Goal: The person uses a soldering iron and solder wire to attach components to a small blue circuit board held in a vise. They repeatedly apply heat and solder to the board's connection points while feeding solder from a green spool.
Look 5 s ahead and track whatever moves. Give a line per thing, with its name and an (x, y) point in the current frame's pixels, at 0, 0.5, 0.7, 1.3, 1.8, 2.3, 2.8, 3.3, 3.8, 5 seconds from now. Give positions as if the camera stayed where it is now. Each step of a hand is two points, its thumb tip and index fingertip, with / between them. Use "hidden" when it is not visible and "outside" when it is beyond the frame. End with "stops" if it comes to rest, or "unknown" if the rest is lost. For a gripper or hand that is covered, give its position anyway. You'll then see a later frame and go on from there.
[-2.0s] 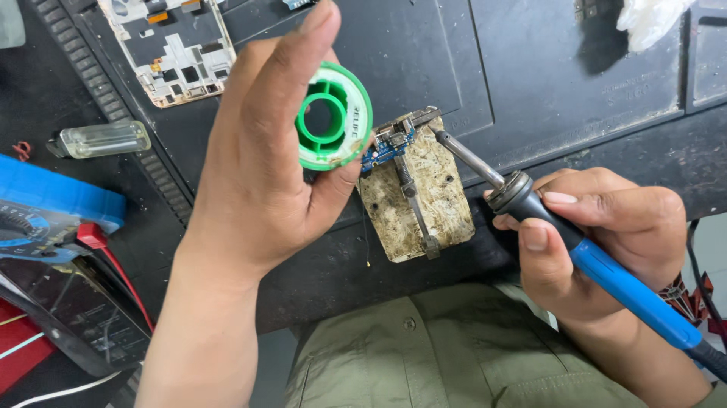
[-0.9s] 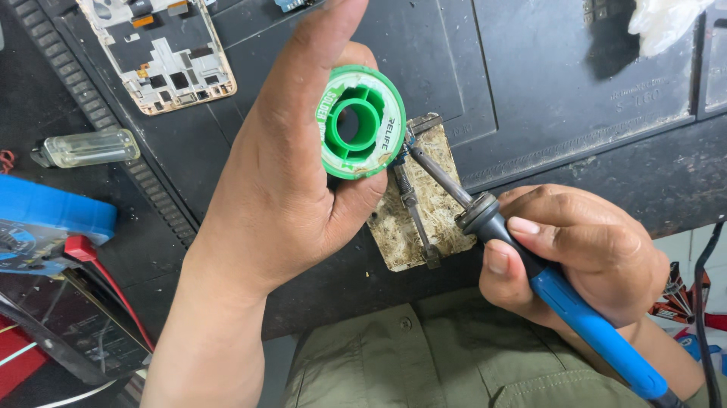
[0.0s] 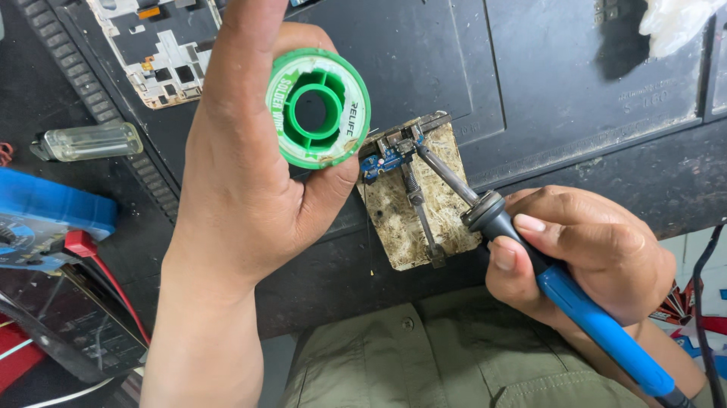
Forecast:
green solder wire spool: (317, 110) (331, 115) (346, 119) (366, 129) (374, 140) (375, 141) (365, 139) (354, 133) (335, 110) (374, 131)
blue-handled soldering iron: (527, 254) (529, 257) (531, 260) (536, 272) (524, 276) (517, 274) (516, 275) (520, 271) (540, 256) (540, 267)
left hand: (361, 136)/outside (375, 148)/(314, 0) (391, 158)/(330, 27) (405, 156)/(359, 31) (411, 159)/(370, 35) (412, 155)/(375, 39) (409, 167)/(352, 33) (399, 161)/(342, 36) (367, 121)/(328, 30) (393, 142)/(380, 36)
right hand: (502, 235)/(534, 218) (502, 239)/(533, 214) (506, 239)/(533, 215) (507, 252)/(541, 238) (492, 264)/(528, 243) (485, 266)/(517, 239) (483, 264)/(513, 241) (490, 255)/(520, 230) (506, 245)/(550, 269) (504, 254)/(536, 233)

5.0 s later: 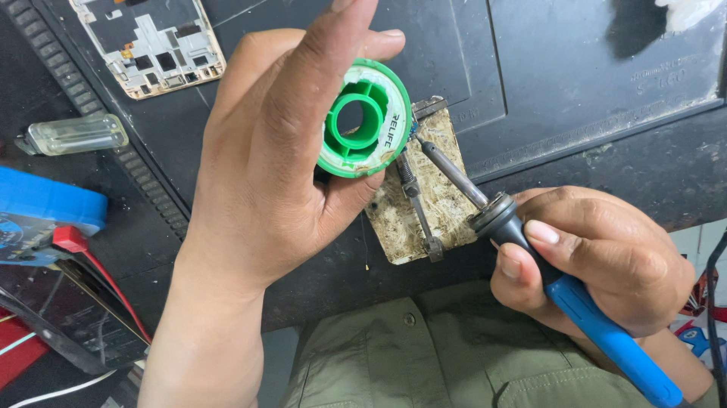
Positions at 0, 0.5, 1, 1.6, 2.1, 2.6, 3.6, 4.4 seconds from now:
green solder wire spool: (359, 119) (363, 121) (337, 116) (316, 107) (315, 108) (315, 112) (341, 128) (352, 125)
blue-handled soldering iron: (540, 262) (524, 259) (529, 256) (542, 256) (534, 252) (536, 252) (494, 281) (500, 275)
left hand: (383, 130)/(358, 12) (392, 133)/(357, 15) (383, 144)/outside (353, 130)/(309, 7) (353, 131)/(308, 7) (354, 129)/(312, 11) (389, 146)/(333, 64) (390, 146)/(351, 57)
right hand: (502, 248)/(536, 225) (489, 247)/(521, 220) (497, 243)/(528, 216) (507, 241)/(542, 214) (508, 236)/(536, 225) (505, 244)/(525, 235) (462, 272)/(490, 251) (466, 266)/(493, 241)

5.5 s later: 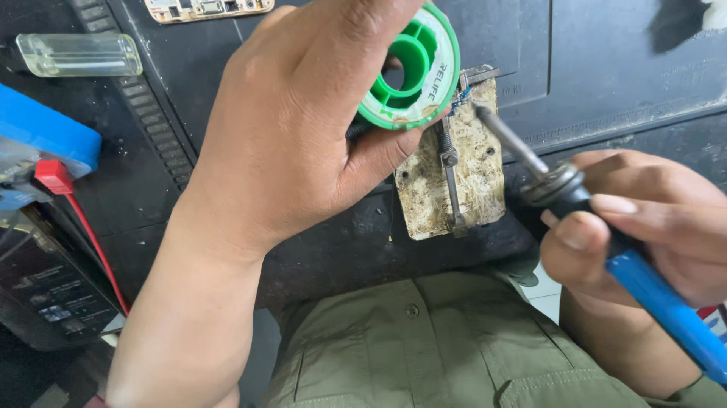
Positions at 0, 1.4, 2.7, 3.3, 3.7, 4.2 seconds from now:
green solder wire spool: (408, 68) (383, 140) (391, 133) (392, 131) (390, 131) (371, 131)
blue-handled soldering iron: (604, 240) (707, 186) (566, 249) (558, 245) stops
metal vise holding a small blue circuit board: (446, 155) (489, 140) (497, 118) stops
left hand: (425, 113)/outside (430, 161)/(381, 67) (412, 121)/(409, 86) (415, 124)/(409, 88) (423, 129)/(405, 86) (417, 134)/(387, 83)
right hand: (585, 207)/(619, 200) outside/(699, 149) (544, 239)/(571, 226) (535, 242)/(558, 224) stops

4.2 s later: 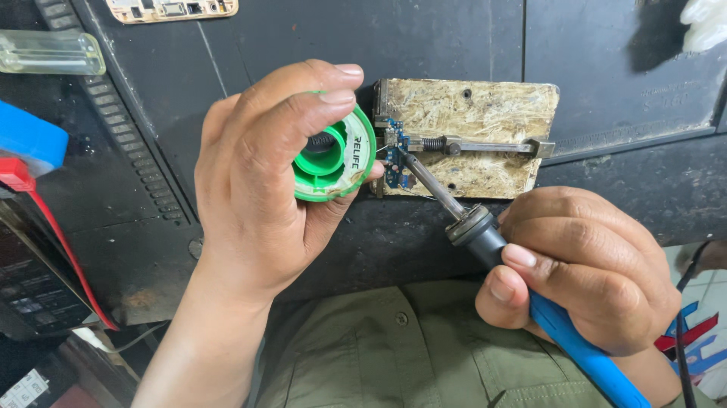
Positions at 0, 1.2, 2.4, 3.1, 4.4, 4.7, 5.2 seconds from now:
green solder wire spool: (327, 148) (329, 150) (354, 153) (342, 154) (298, 143) stops
left hand: (377, 153)/(342, 102) (379, 153)/(343, 100) (383, 146)/(366, 107) (383, 150)/(353, 105) (353, 142)/(307, 90) (351, 141)/(303, 84) (354, 146)/(303, 85)

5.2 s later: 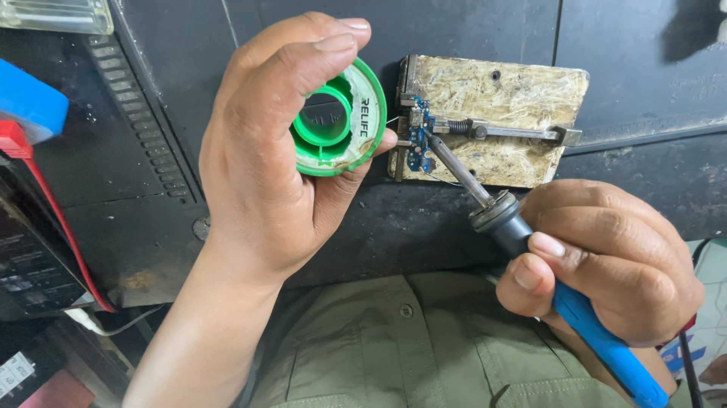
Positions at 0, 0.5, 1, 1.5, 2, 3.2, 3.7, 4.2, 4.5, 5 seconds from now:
green solder wire spool: (329, 117) (332, 119) (372, 130) (385, 132) (363, 126) (358, 129) (357, 128) (307, 97) (310, 70) (288, 90)
blue-handled soldering iron: (541, 265) (540, 264) (543, 263) (539, 268) (539, 267) (540, 263) (542, 263) (549, 269) outside (625, 213)
metal vise holding a small blue circuit board: (487, 122) (487, 122) (487, 122) (487, 122) (487, 122) (487, 122) (487, 122) (487, 122) (487, 122) (478, 136)
left hand: (386, 123)/(341, 53) (386, 128)/(340, 56) (406, 133)/(393, 71) (409, 118)/(409, 82) (410, 123)/(379, 71) (404, 133)/(375, 66) (404, 135)/(375, 66) (360, 111)/(310, 22) (359, 79)/outside (310, 122)/(263, 28)
right hand: (515, 255)/(547, 243) (511, 257)/(542, 241) (516, 257)/(548, 241) (513, 260)/(539, 249) (515, 259)/(543, 250) (515, 265)/(546, 242) (522, 256)/(549, 239) (535, 254)/(560, 246) outside/(717, 181) (541, 188)/(577, 206)

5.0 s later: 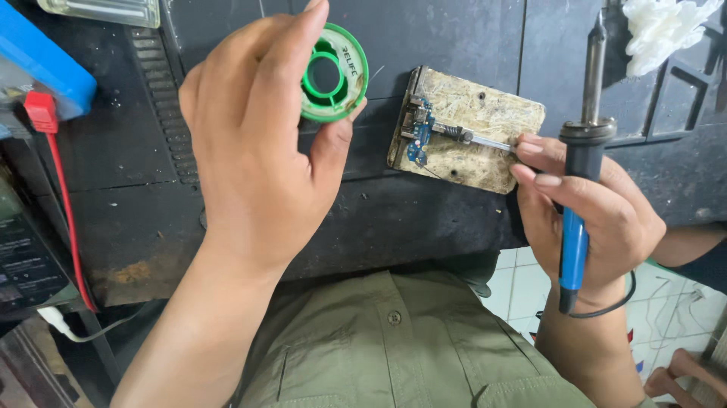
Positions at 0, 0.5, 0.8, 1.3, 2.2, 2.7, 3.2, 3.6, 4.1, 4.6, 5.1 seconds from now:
green solder wire spool: (326, 74) (359, 97) (384, 101) (414, 83) (428, 81) (424, 83) (391, 94) (406, 78) (407, 74) (395, 71) (390, 76)
blue-handled soldering iron: (580, 187) (553, 242) (548, 211) (540, 225) (526, 225) stops
metal vise holding a small blue circuit board: (466, 130) (434, 160) stops
left hand: (337, 105)/(317, 20) (376, 144)/(325, 31) (390, 142)/(360, 58) (387, 135)/outside (392, 114)/(428, 12) (392, 112)/(421, 18) (360, 101)/(360, 28) (378, 110)/(385, 9) (388, 117)/(389, 9) (382, 125)/(355, 1) (382, 115)/(363, 16)
right hand: (516, 173)/(546, 182) (512, 285)/(517, 230) (525, 225)/(557, 183) (519, 221)/(540, 205) (502, 222)/(518, 208) stops

